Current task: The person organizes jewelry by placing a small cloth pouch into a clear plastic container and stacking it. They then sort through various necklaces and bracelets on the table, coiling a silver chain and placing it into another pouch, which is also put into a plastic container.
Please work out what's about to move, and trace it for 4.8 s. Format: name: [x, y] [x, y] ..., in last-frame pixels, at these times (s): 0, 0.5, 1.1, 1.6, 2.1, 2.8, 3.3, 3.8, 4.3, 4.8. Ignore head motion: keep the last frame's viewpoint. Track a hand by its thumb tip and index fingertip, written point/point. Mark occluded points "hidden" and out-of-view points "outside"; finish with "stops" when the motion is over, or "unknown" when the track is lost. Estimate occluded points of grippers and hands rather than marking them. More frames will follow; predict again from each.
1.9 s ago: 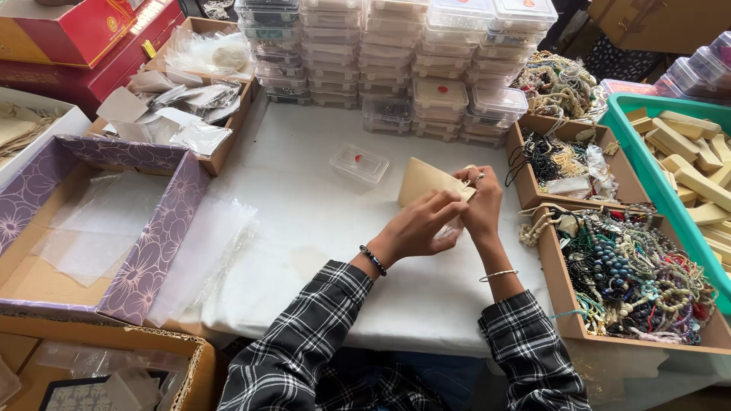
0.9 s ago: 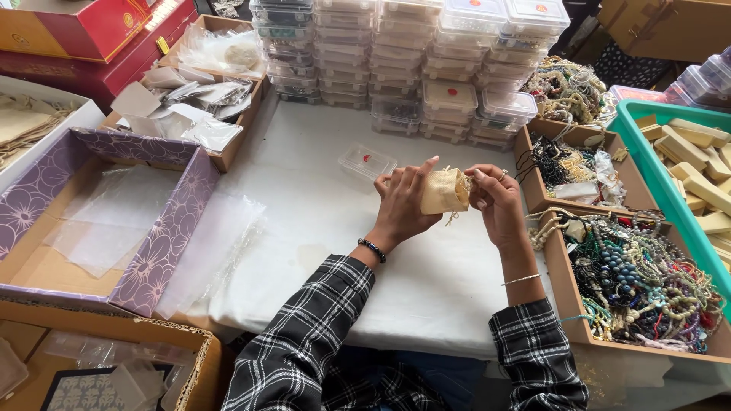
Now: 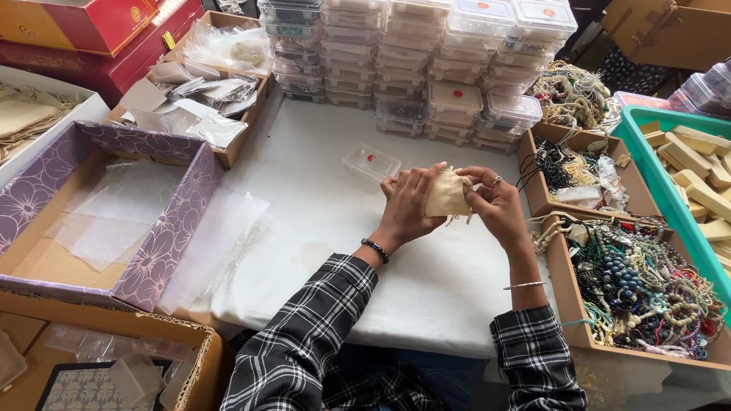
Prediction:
beige cloth drawstring pouch: [447, 194] [446, 191] [440, 187] [447, 193] [442, 195] [434, 191] [437, 196] [433, 210] [433, 210] [442, 224]
left hand: [447, 217]/[444, 165] [450, 213]/[443, 166] [446, 203]/[431, 172] [448, 212]/[443, 176] [452, 203]/[443, 173] [414, 170]/[453, 179] [421, 179]/[438, 182] [422, 177]/[433, 185] [424, 178]/[439, 184] [439, 189]/[454, 195]
right hand: [467, 192]/[461, 173] [463, 186]/[461, 169] [464, 181]/[466, 170] [474, 180]/[466, 174] [459, 188]/[457, 172] [458, 185]/[453, 193] [472, 178]/[463, 177] [468, 182]/[476, 176] [445, 194]/[447, 180] [452, 193]/[455, 187]

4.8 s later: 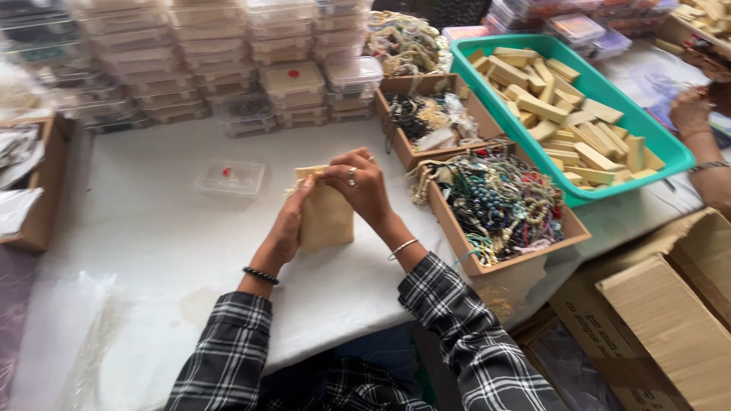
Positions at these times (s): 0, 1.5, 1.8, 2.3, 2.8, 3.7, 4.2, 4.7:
left hand: [308, 179]/[328, 178] [296, 167]/[306, 161] [311, 175]/[308, 164] [316, 176]/[302, 160] [317, 177]/[305, 163] [298, 197]/[297, 175] [304, 198]/[305, 187] [315, 214]/[311, 206]
right hand: [324, 178]/[324, 171] [333, 170]/[339, 164] [330, 173]/[335, 168] [327, 180]/[332, 175] [330, 177]/[335, 171] [323, 191]/[321, 179] [327, 199]/[322, 189] [333, 203]/[325, 195]

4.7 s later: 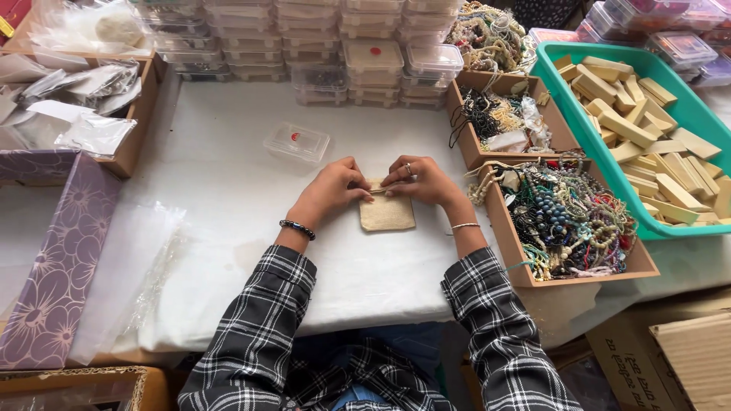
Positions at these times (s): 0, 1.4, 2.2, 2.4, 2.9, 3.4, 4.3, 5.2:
beige cloth drawstring pouch: [386, 208] [382, 201] [382, 192] [382, 194] [384, 195] stops
clear plastic container with red sticker: [297, 143] [297, 143] [297, 143] [297, 143] [297, 143] [297, 143] [309, 141] [338, 145]
left hand: [370, 198]/[368, 190] [368, 200]/[369, 184] [371, 185]/[368, 167] [363, 190]/[370, 171] [363, 198]/[378, 178] [365, 190]/[367, 183] [322, 154]/[304, 125] [350, 169]/[354, 145]
right hand: [390, 191]/[383, 182] [392, 200]/[394, 185] [397, 186]/[392, 174] [399, 191]/[393, 182] [405, 200]/[394, 192] [402, 200]/[392, 187] [398, 203]/[398, 186] [400, 204]/[390, 185]

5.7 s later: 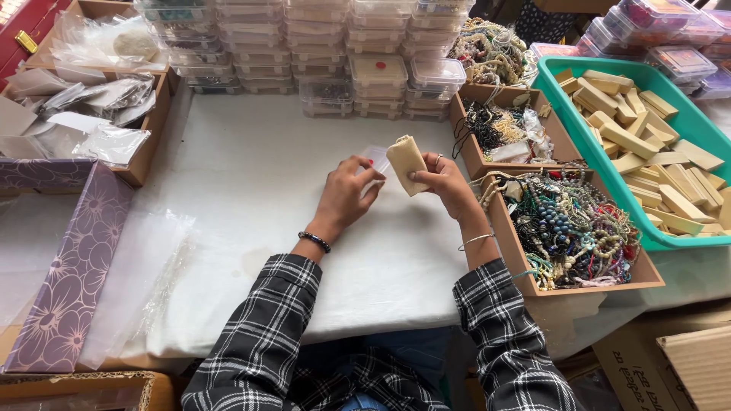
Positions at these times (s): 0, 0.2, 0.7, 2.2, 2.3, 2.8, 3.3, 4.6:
beige cloth drawstring pouch: [408, 166] [409, 167] [417, 156] [390, 189] [391, 191] [392, 195] [389, 192] [373, 171]
clear plastic container with red sticker: [370, 167] [373, 168] [385, 171] [398, 181] [398, 184] [399, 185] [398, 185] [371, 172]
left hand: [379, 186]/[381, 179] [382, 187]/[385, 179] [384, 201]/[394, 158] [387, 220]/[383, 196] [385, 220]/[381, 197] [389, 220]/[380, 192] [388, 216]/[382, 184] [350, 190]/[347, 175]
right hand: [411, 178]/[408, 162] [412, 175]/[411, 162] [420, 165]/[418, 153] [405, 200]/[396, 188] [408, 195]/[398, 187] [411, 196]/[398, 187] [406, 193]/[397, 182] [407, 181]/[397, 173]

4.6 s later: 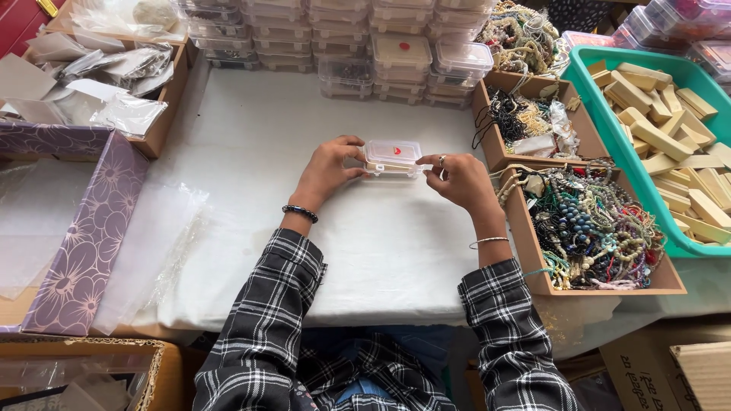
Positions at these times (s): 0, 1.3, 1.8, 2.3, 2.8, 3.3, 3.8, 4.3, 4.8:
beige cloth drawstring pouch: [392, 161] [392, 161] [392, 161] [392, 161] [345, 116] [335, 84] [344, 58] [344, 47] [344, 47]
clear plastic container with red sticker: [392, 159] [394, 158] [394, 157] [395, 158] [345, 116] [335, 84] [344, 60] [344, 48] [344, 48]
left hand: [367, 176]/[365, 161] [373, 177]/[369, 163] [371, 174]/[373, 159] [373, 175]/[371, 158] [334, 135]/[323, 127] [325, 107]/[316, 101] [337, 79]/[328, 58] [350, 101]/[326, 76] [364, 142]/[362, 134]
right hand: [426, 171]/[417, 162] [418, 179]/[422, 168] [419, 177]/[423, 168] [416, 176]/[421, 169] [409, 176]/[409, 158] [407, 173]/[406, 163] [405, 175]/[404, 165] [409, 168]/[408, 163] [530, 86]/[536, 74]

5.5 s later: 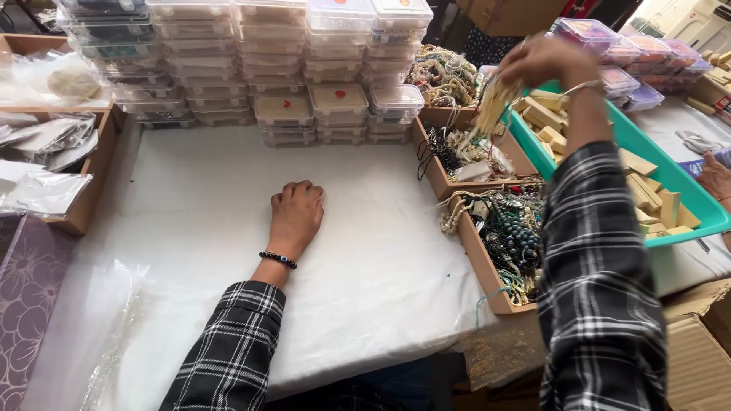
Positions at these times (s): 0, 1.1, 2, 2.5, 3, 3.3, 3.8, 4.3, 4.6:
bunch of gold and green bead necklaces: [491, 108] [341, 226] [335, 229] [354, 270] [344, 272] [352, 260] [389, 193] [376, 181] [371, 191]
silver chain: hidden [375, 182] [369, 184] [364, 190] [348, 203] [316, 203] [257, 191] [265, 186] hidden
dark cord necklace: hidden [314, 225] [272, 232] [272, 232] [272, 232] [272, 232] [340, 179] [345, 194] [345, 194]
left hand: [320, 204]/[319, 192] [324, 207]/[323, 197] [224, 171]/[224, 167] [361, 258]/[362, 259] [329, 220]/[326, 202] [289, 198]/[287, 197] [250, 179]/[246, 176] [303, 206]/[304, 203] [271, 187]/[274, 180]
right hand: [503, 79]/[503, 72] [384, 148]/[380, 145] [377, 189]/[379, 178] [389, 159]/[385, 147] [342, 284]/[324, 250] [354, 251]/[340, 237] [328, 227]/[322, 210] [375, 185]/[370, 180] [373, 184]/[371, 169]

